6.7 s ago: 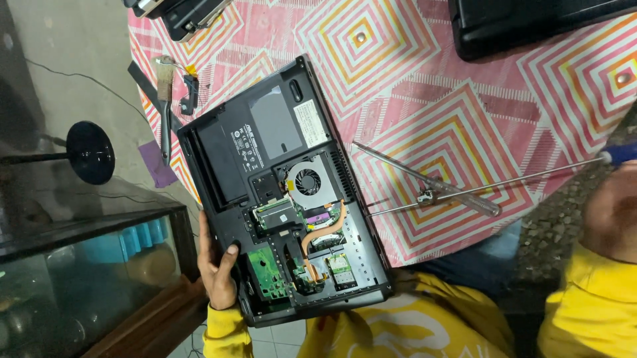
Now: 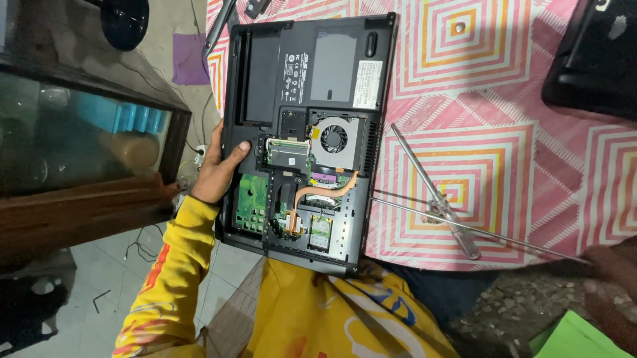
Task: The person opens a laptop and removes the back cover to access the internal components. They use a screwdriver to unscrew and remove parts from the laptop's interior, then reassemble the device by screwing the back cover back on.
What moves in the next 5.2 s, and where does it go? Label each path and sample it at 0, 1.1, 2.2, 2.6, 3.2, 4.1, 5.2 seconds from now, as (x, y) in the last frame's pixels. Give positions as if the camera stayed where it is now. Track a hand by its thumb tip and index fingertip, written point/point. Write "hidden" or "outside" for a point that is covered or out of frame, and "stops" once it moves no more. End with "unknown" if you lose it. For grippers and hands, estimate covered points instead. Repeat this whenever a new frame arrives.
black ASUS laptop with exposed internals: (304, 144) (300, 145) (301, 139) (303, 139) (300, 137) (296, 150) (349, 133)
long blue-handled screwdriver: (508, 239) (505, 244) (501, 246) (499, 246) (506, 248) (448, 237) outside
clear-handled screwdriver: (436, 194) (436, 194) (436, 194) (436, 194) (471, 198) (528, 130) (528, 130)
left hand: (245, 144)/(225, 116) (236, 142)/(209, 111) (368, 217)/(360, 170) (368, 216)/(368, 175) (448, 151)/(440, 155) (365, 51)/(336, 18) outside
right hand: (585, 286)/(579, 284) (586, 284)/(574, 265) (570, 279)/(557, 262) (574, 272)/(570, 266) (577, 280)/(571, 270) (367, 281)/(384, 294) (574, 222)/(618, 269)

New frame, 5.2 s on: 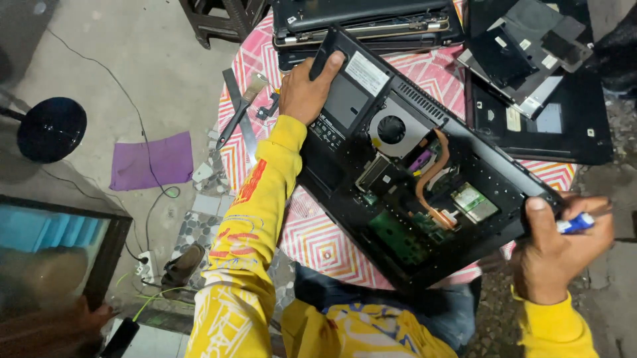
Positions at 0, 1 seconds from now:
black ASUS laptop with exposed internals: (413, 164) (389, 152)
long blue-handled screwdriver: (595, 214) outside
left hand: (337, 56)/(327, 81) (306, 118)/(254, 57)
right hand: (537, 195)/(567, 215) (524, 189)/(574, 194)

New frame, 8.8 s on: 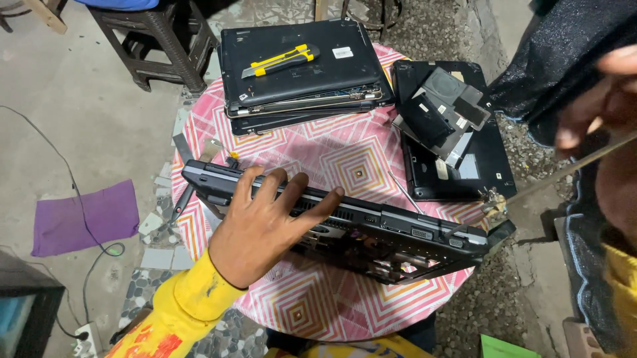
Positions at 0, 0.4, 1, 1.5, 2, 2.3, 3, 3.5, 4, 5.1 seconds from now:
long blue-handled screwdriver: (567, 171) (567, 176) (570, 181) (564, 185) (563, 188) (568, 186) (565, 132) (450, 159) (462, 145) (438, 176)
right hand: outside/(592, 60) outside/(615, 86) outside/(598, 122) outside/(604, 115) (611, 149)/(590, 150) outside/(613, 139) (559, 135)/(554, 126) (439, 162)/(444, 173) (454, 147)/(459, 161) (432, 162)/(430, 171)

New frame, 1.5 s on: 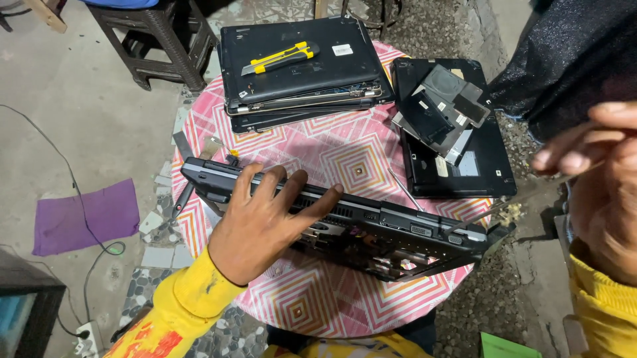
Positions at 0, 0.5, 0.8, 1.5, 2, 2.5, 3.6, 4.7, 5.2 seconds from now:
long blue-handled screwdriver: (562, 180) (561, 184) (566, 182) (563, 127) (448, 155) (460, 141) (436, 172) (490, 124) (384, 146)
left hand: (292, 195)/(338, 191) (292, 193)/(336, 189) (296, 197)/(337, 190) (296, 196)/(337, 190) (292, 194)/(336, 189) (290, 194)/(337, 190) (295, 198)/(336, 190) (309, 204)/(331, 193) (324, 219)/(331, 192)
right hand: outside/(602, 111) (608, 144)/(588, 146) outside/(612, 134) (556, 130)/(552, 122) (438, 158)/(442, 169) (452, 143)/(457, 157) (430, 159)/(428, 168) (532, 89)/(513, 90) (377, 139)/(381, 155)

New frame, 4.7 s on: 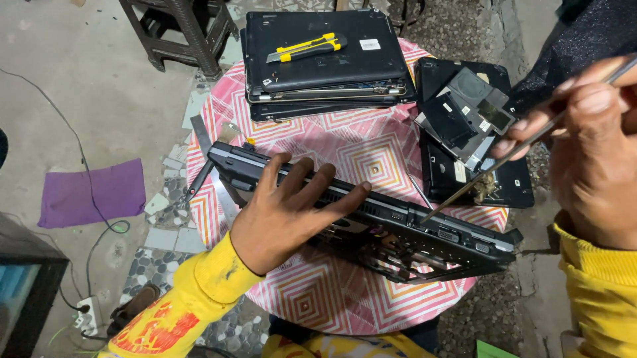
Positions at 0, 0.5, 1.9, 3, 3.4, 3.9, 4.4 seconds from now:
long blue-handled screwdriver: (547, 126) (419, 143) (444, 129) (542, 117) (503, 97) (382, 168) (388, 159)
left hand: (338, 195)/(363, 186) (351, 213)/(362, 185) (356, 219)/(360, 186) (353, 218)/(359, 186) (313, 193)/(363, 189) stops
right hand: (595, 93)/(568, 94) (411, 135)/(413, 152) (441, 113)/(443, 125) (597, 62)/(579, 71) (488, 97)/(485, 107) (383, 187)/(394, 196) (484, 196)/(464, 182)

